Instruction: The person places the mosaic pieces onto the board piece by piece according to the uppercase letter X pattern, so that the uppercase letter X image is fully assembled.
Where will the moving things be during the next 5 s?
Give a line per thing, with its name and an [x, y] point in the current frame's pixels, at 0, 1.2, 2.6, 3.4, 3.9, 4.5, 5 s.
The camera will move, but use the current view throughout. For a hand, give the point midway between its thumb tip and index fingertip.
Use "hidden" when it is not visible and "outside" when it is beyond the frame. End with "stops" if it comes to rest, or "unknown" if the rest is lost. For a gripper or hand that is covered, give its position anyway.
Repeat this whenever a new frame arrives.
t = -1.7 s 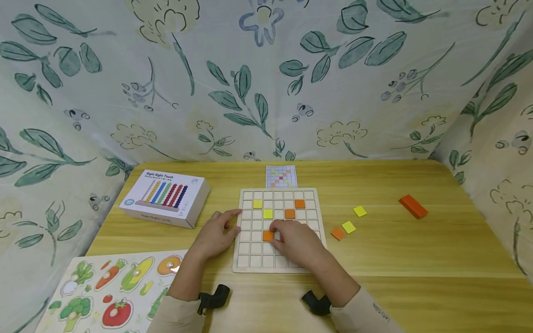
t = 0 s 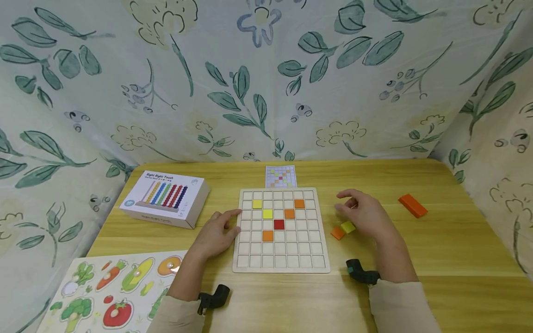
yellow square tile: hidden [358, 210] [306, 222] [291, 236] stops
right hand: [342, 202] [366, 213] [314, 225] [299, 239] [299, 239] [318, 225] [342, 230]

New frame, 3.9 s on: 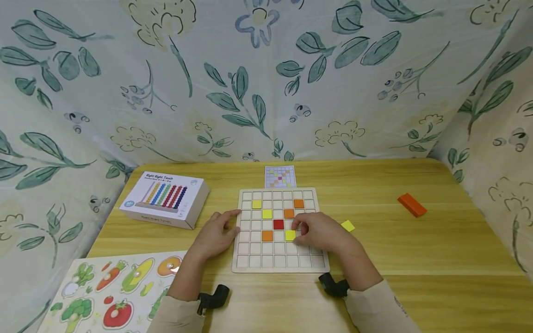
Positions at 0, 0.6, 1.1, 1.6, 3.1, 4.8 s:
orange square tile: [337, 233] [337, 233] [337, 233] [336, 226] [320, 224] [255, 248]
right hand: [299, 238] [317, 225] [341, 230] [339, 228] [327, 227] [263, 249]

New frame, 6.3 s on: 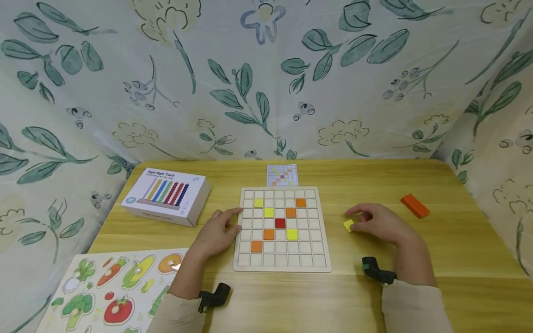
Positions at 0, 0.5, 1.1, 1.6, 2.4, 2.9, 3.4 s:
yellow square tile: [349, 225] [349, 226] [349, 225] [335, 228] [304, 245] stops
right hand: [353, 223] [356, 227] [356, 227] [342, 232] [313, 248] stops

